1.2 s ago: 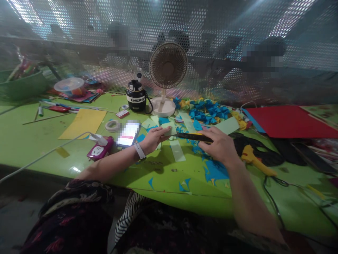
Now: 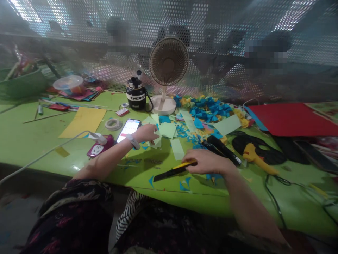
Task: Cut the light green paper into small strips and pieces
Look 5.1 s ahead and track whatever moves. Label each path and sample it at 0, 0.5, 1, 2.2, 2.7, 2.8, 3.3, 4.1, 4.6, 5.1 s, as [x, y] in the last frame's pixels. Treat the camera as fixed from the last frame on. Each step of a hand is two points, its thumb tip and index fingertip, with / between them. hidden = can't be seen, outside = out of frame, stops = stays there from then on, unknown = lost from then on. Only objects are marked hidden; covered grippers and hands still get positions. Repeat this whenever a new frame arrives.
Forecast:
short light green paper strip: [177, 149] [178, 146] [177, 143] [181, 138] [183, 138] [183, 138] [182, 139] stops
left hand: [158, 137]/[155, 134] [165, 136]/[159, 133] [180, 137]/[173, 142] [181, 139]/[177, 141] [181, 138]/[177, 142] [181, 138]/[177, 142] [184, 142]/[176, 145] [185, 146]/[177, 147] [183, 145]/[177, 147] [181, 147]/[177, 151]
right hand: [187, 166]/[184, 164] [180, 153]/[180, 150] [182, 150]/[173, 145] [183, 139]/[187, 143] [182, 139]/[187, 143] [183, 139]/[188, 141] [184, 137]/[188, 141] [183, 137]/[187, 142] [181, 139]/[190, 148] [179, 149]/[184, 152]

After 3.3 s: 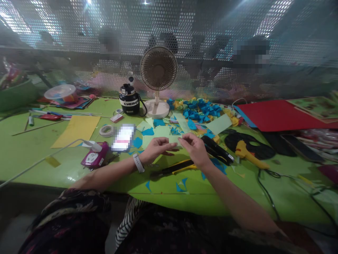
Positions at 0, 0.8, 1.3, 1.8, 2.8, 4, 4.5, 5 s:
black and yellow utility knife: [174, 169] [174, 169] [174, 169] [174, 169] [174, 169] [172, 169] [189, 135] [187, 137]
short light green paper strip: [175, 140] [174, 141] [173, 141] [174, 142] [171, 141] [161, 128] [156, 121] [157, 123]
left hand: [177, 144]/[171, 147] [179, 147]/[171, 149] [177, 147]/[172, 149] [175, 148]/[172, 152] [175, 149]/[173, 152] [166, 128]/[164, 125] [158, 121]/[157, 118] [160, 123]/[158, 119]
right hand: [177, 139]/[181, 142] [177, 139]/[181, 143] [174, 141]/[184, 149] [173, 150]/[178, 154] [174, 149]/[178, 153] [171, 175]/[172, 168] [188, 140]/[184, 131] [187, 139]/[183, 131]

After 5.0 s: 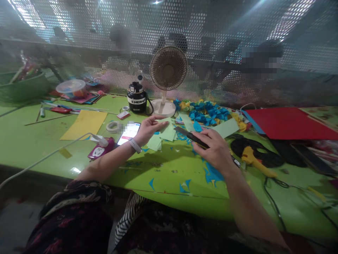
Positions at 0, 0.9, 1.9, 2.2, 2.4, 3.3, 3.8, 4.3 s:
black and yellow utility knife: [194, 138] [192, 139] [189, 143] [188, 144] [180, 150] [177, 162] [186, 164] [186, 164]
short light green paper strip: [165, 123] [168, 126] [171, 132] [170, 132] [167, 128] [156, 142] [155, 145] [155, 147]
left hand: [167, 123]/[165, 119] [169, 124]/[167, 120] [175, 130]/[172, 126] [174, 130]/[171, 127] [172, 127]/[169, 124] [158, 144]/[157, 135] [160, 142]/[157, 138] [166, 137]/[164, 138]
right hand: [194, 141]/[189, 132] [193, 142]/[188, 134] [190, 143]/[184, 137] [189, 144]/[183, 138] [182, 152]/[176, 146] [176, 165]/[172, 160] [184, 144]/[183, 141] [185, 130]/[187, 128]

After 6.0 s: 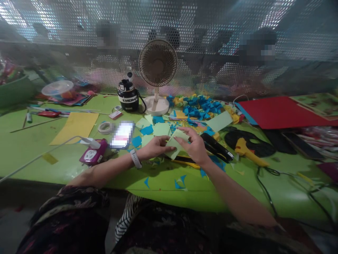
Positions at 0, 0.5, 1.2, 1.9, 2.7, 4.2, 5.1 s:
long light green paper strip: [176, 143] [175, 143] [175, 145] [176, 146] [184, 118] [173, 135] [179, 135]
left hand: [177, 150]/[175, 144] [178, 147]/[171, 149] [178, 147]/[167, 150] [179, 149]/[166, 152] [171, 133]/[172, 132] [174, 139]/[171, 141] [179, 148]/[174, 153]
right hand: [175, 137]/[177, 129] [176, 136]/[176, 132] [180, 136]/[175, 132] [181, 134]/[177, 137] [191, 122]/[194, 123] [183, 132]/[182, 137] [184, 129]/[188, 136]

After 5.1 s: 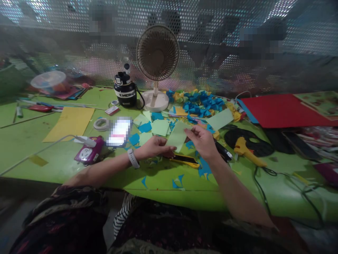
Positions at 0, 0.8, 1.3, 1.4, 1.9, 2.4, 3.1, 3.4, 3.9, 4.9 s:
black and yellow utility knife: [180, 159] [180, 159] [180, 159] [180, 159] [180, 159] [180, 159] [180, 159] [180, 159] [180, 159] [191, 132]
long light green paper strip: [178, 136] [179, 137] [179, 136] [175, 132] [176, 126] [175, 123] [173, 125] [177, 123] [161, 127] [154, 118]
left hand: [178, 149]/[172, 152] [178, 152]/[174, 155] [178, 150]/[173, 154] [176, 145]/[172, 150] [172, 139]/[167, 143] [172, 138]/[167, 142] [171, 142]/[168, 145] [166, 137]/[165, 137] [167, 129]/[164, 131] [158, 121]/[158, 118]
right hand: [183, 129]/[187, 135] [185, 128]/[191, 137] [191, 123]/[189, 137] [179, 132]/[183, 142] [173, 141]/[178, 144] [177, 141]/[180, 144] [177, 143]/[181, 145] [180, 141]/[184, 143] [176, 146]/[177, 148] [196, 136]/[188, 127]

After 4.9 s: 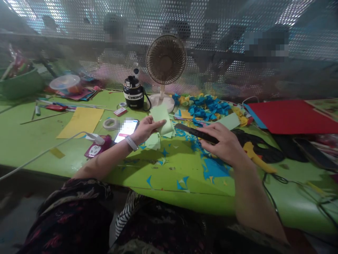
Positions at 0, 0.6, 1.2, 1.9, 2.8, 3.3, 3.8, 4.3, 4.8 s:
black and yellow utility knife: [198, 133] [192, 137] [191, 140] [190, 142] [176, 159] stops
long light green paper strip: [161, 119] [165, 124] [167, 126] [167, 125] [170, 134] [166, 126] [171, 133] [178, 138] [178, 138]
left hand: [165, 121]/[164, 120] [168, 125]/[167, 123] [172, 128]/[171, 124] [171, 126]/[169, 124] [176, 135]/[173, 131] [167, 121]/[165, 127] [175, 131]/[171, 135] [181, 143]/[181, 138] [180, 143]/[180, 139]
right hand: [202, 138]/[195, 129] [197, 140]/[189, 132] [195, 142]/[186, 135] [192, 143]/[183, 136] [180, 162]/[174, 157] [182, 139]/[188, 148] [182, 142]/[176, 141] [183, 137]/[185, 140] [182, 138]/[185, 141]

